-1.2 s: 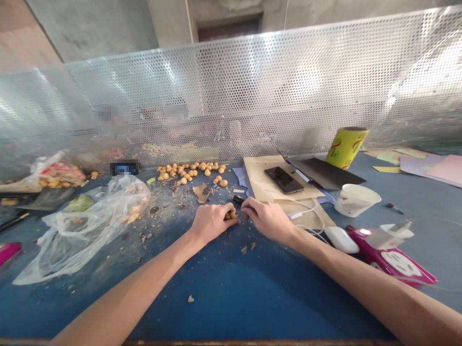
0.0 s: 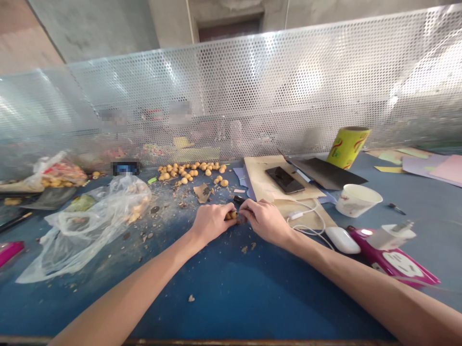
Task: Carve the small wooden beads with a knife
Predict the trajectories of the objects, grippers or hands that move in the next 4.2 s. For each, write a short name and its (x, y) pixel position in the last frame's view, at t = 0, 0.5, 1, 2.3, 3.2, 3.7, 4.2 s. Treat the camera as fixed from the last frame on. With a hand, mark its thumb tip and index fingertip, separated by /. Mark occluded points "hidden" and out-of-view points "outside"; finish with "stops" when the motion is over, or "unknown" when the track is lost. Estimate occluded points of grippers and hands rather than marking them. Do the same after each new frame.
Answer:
small gourd-shaped wooden bead: (231, 215) (231, 216) (214, 193) (228, 207) (229, 210) (230, 212) (228, 213)
black-handled carving knife: (243, 212) (243, 212) (248, 204) (246, 203) (251, 209) (251, 212) (250, 215)
left hand: (237, 221)/(231, 214) (237, 220)/(231, 214) (220, 197)/(219, 189) (232, 211)/(234, 200) (237, 216)/(233, 207) (234, 214)/(235, 210) (231, 214)/(229, 213)
right hand: (244, 209)/(243, 213) (244, 208)/(242, 212) (246, 207)/(243, 200) (246, 202)/(242, 202) (241, 210)/(236, 206) (240, 213)/(235, 210) (243, 212)/(233, 209)

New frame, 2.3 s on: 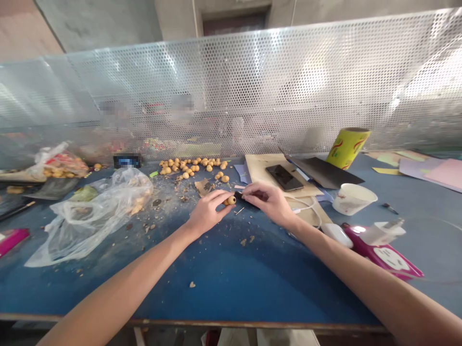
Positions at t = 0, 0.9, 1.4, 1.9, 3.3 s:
small gourd-shaped wooden bead: (229, 201) (230, 204) (231, 206) (229, 207) (233, 212)
black-handled carving knife: (247, 198) (251, 203) (252, 206) stops
left hand: (233, 205)/(236, 195) (238, 210)/(234, 201) (235, 208)/(235, 205) (232, 207)/(230, 206) (238, 215)/(235, 211)
right hand: (247, 197)/(242, 197) (242, 204)/(237, 200) (240, 207)/(236, 204) (243, 206)/(235, 203) (245, 215)/(243, 213)

